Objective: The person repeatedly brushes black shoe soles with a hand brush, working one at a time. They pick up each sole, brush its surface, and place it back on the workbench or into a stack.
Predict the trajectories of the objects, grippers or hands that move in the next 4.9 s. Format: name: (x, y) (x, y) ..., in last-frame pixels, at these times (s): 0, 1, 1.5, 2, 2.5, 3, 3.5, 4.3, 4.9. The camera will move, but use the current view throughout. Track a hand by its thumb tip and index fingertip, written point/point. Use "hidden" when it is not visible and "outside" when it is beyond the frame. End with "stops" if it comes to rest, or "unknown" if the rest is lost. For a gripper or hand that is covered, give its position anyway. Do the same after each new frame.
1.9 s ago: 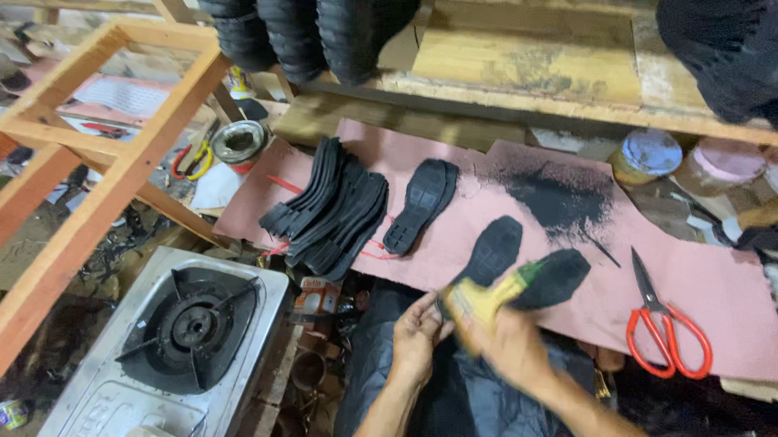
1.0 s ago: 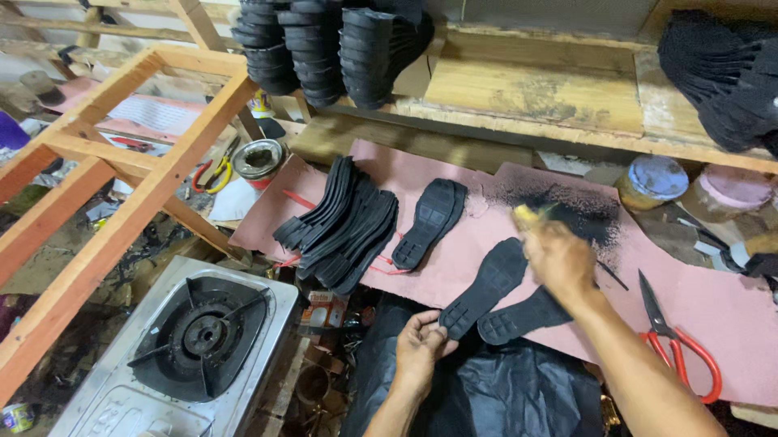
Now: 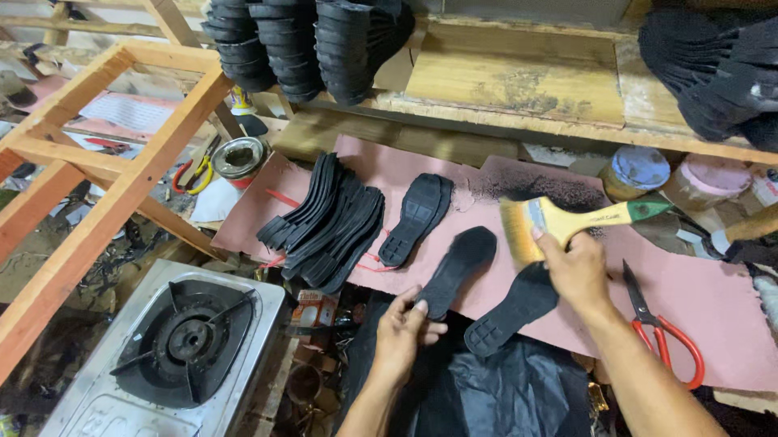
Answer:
yellow brush with green handle tip: (559, 225) (497, 227) (505, 216) (446, 285) (529, 208) (552, 230) (552, 234) (483, 248) (506, 299)
black shoe sole: (453, 272) (449, 278) (449, 274) (450, 274) (448, 278) (410, 220) stops
black shoe sole: (513, 311) (513, 311) (513, 311) (513, 311) (513, 311) (513, 311) (513, 311) (465, 301) (468, 285)
left hand: (422, 307)/(420, 290) (422, 321)/(420, 305) (436, 337)/(428, 305) (412, 327)/(413, 313) (405, 318)/(405, 300) (375, 250)/(374, 243) (452, 335)/(441, 319) (422, 335)/(425, 318) (430, 338)/(433, 321)
right hand: (535, 239)/(540, 245) (484, 241)/(502, 244) (495, 230)/(517, 238) (448, 297)/(463, 293) (514, 219)/(528, 223) (530, 236)/(541, 240) (527, 237)/(538, 240) (485, 260)/(496, 265) (486, 323)/(494, 322)

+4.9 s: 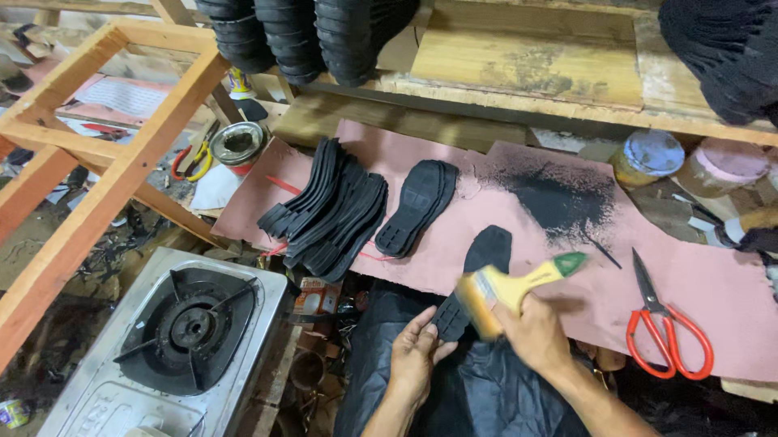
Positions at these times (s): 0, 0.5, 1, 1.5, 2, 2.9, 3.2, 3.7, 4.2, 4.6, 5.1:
yellow brush with green handle tip: (511, 289) (477, 355) (487, 332) (511, 314) (516, 235) (558, 222) (609, 226) (519, 220) (476, 285) (533, 215) (459, 280)
black shoe sole: (475, 277) (477, 283) (481, 281) (484, 275) (476, 289) (488, 274) (480, 258) (464, 275) (475, 265) (472, 272) (460, 273)
left hand: (434, 327)/(436, 310) (421, 318)/(440, 308) (416, 317)/(445, 308) (414, 314)/(444, 304) (444, 324)/(443, 306) (461, 325)/(456, 304) (446, 305)/(435, 287) (430, 312)/(425, 297) (429, 314)/(434, 298) (449, 332)/(445, 302) (423, 324)/(428, 310)
right hand: (490, 312)/(498, 311) (474, 357)/(479, 345) (475, 341)/(479, 333) (481, 346)/(496, 348) (506, 250)/(511, 246) (540, 230)/(550, 235) (579, 233)/(582, 237) (514, 234)/(513, 223) (465, 301)/(489, 306) (520, 230)/(537, 239) (462, 293)/(474, 292)

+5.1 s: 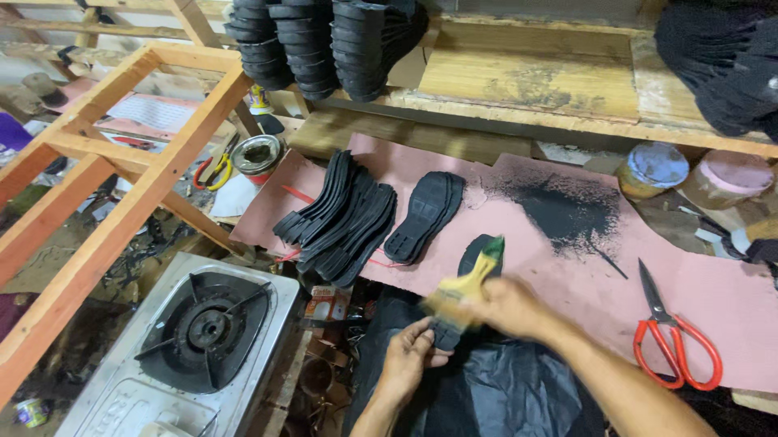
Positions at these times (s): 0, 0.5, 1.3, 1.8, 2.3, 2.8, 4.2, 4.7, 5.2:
yellow brush with green handle tip: (466, 289) (544, 221) (556, 244) (555, 244) (557, 245) (561, 246) (564, 245) stops
black shoe sole: (467, 282) (467, 280) (422, 213) (420, 213) (428, 214) stops
stack of black shoe soles: (323, 203) (323, 203) (323, 203) (323, 203) (323, 203) (323, 203) (320, 192) (326, 182) (317, 186)
left hand: (430, 332)/(436, 319) (421, 315)/(424, 297) (408, 242)/(398, 230) (408, 258)/(399, 232) (424, 257)/(406, 231) (354, 281)/(350, 260) (340, 251)/(325, 217) (319, 212)/(314, 188) (306, 224)/(276, 190)
right hand: (469, 301)/(481, 301) (529, 231)/(538, 245) (533, 249)/(542, 256) (532, 249)/(541, 259) (535, 249)/(544, 258) (536, 251)/(545, 257) (540, 249)/(549, 256) stops

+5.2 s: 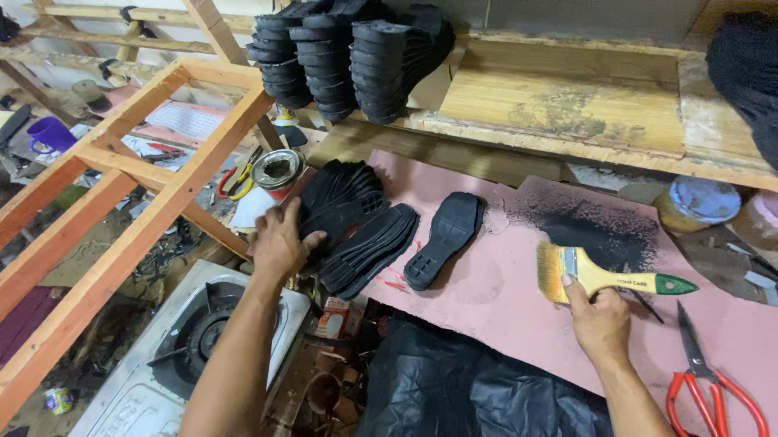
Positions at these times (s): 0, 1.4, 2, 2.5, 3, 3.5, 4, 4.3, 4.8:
yellow brush with green handle tip: (596, 277) (595, 275) (596, 278) (591, 276) (601, 269) (561, 248) (546, 331) (546, 349) (512, 374)
black shoe sole: hidden (369, 222) (381, 237) (358, 248) (479, 314) (489, 315) (502, 315) stops
stack of black shoe soles: (370, 250) (354, 239) (340, 240) stops
left hand: (322, 238)/(295, 202) (363, 241)/(354, 226) (374, 277)/(359, 238) (346, 266)/(329, 242) (432, 356)/(424, 329) (440, 361)/(445, 339) (459, 372)/(459, 347) (456, 373)/(459, 348) (429, 355)/(463, 344)
right hand: (566, 279)/(578, 282) (565, 278)/(575, 281) (568, 280)/(577, 280) (566, 278)/(575, 282) (570, 278)/(574, 281) (548, 259)/(561, 260) (524, 349)/(533, 354) (520, 371)/(530, 378) (493, 395)/(496, 381)

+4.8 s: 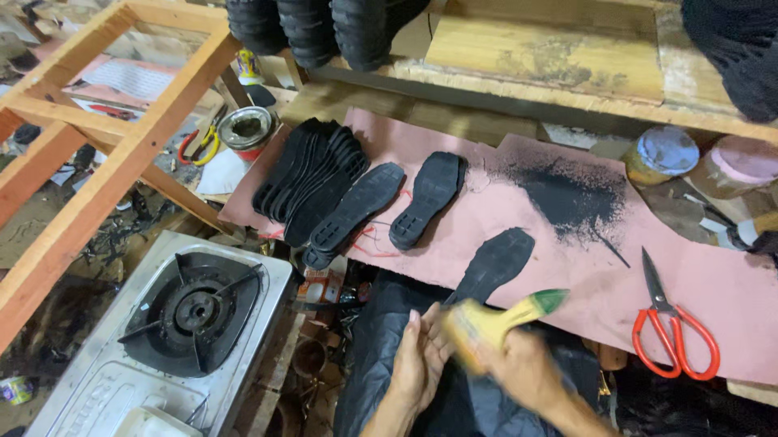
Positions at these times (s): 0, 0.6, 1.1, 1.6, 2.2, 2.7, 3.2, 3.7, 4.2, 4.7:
yellow brush with green handle tip: (492, 325) (543, 216) (544, 208) (467, 334) (501, 341) (589, 322) (558, 322) (534, 200) (486, 261) (550, 214)
black shoe sole: (486, 273) (484, 282) (485, 284) (488, 277) (488, 280) (543, 239) (482, 271) (481, 272) (474, 268) (486, 262)
left hand: (415, 313)/(445, 302) (446, 328)/(446, 310) (444, 328)/(446, 310) (436, 340)/(441, 315) (447, 328)/(447, 309) (455, 275)/(461, 262) (433, 307)/(438, 311) (436, 308)/(439, 295) (445, 310)/(440, 292) (451, 307)/(447, 287)
right hand: (475, 346)/(477, 333) (525, 234)/(538, 234) (531, 232)/(547, 240) (473, 342)/(478, 333) (490, 362)/(493, 360) (564, 329)/(561, 339) (535, 334)/(549, 355) (522, 214)/(531, 216) (487, 273)/(496, 276) (532, 227)/(548, 235)

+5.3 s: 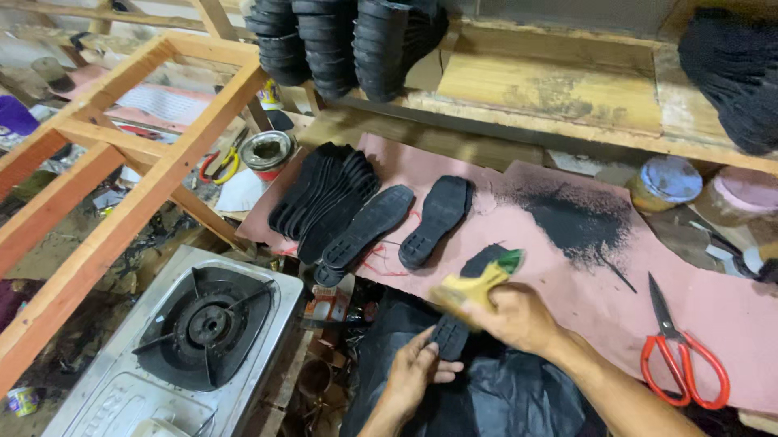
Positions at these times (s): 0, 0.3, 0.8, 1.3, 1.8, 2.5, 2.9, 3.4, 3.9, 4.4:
yellow brush with green handle tip: (472, 289) (552, 227) (571, 251) (568, 251) (567, 251) (518, 234) (523, 247) (478, 359) (488, 338) (489, 292)
black shoe sole: (468, 300) (470, 298) (444, 212) stops
black shoe sole: (367, 228) (367, 228) (367, 228) (368, 226) (439, 238) (461, 294) (462, 300) (473, 290) (479, 294) (470, 303)
left hand: (433, 344)/(442, 327) (428, 338)/(432, 319) (404, 240)/(407, 226) (350, 265)/(333, 244) (400, 288)/(390, 263) (422, 342)/(425, 325) (429, 344)/(430, 325) (432, 345)/(431, 323) (422, 342)/(430, 325) (435, 345)/(433, 327)
right hand: (477, 295)/(480, 283) (535, 237)/(542, 249) (548, 253)/(551, 267) (547, 256)/(551, 264) (545, 256)/(548, 261) (512, 251)/(512, 237) (507, 260)/(513, 240) (474, 358)/(482, 357) (477, 346)/(489, 351) (485, 309)/(492, 307)

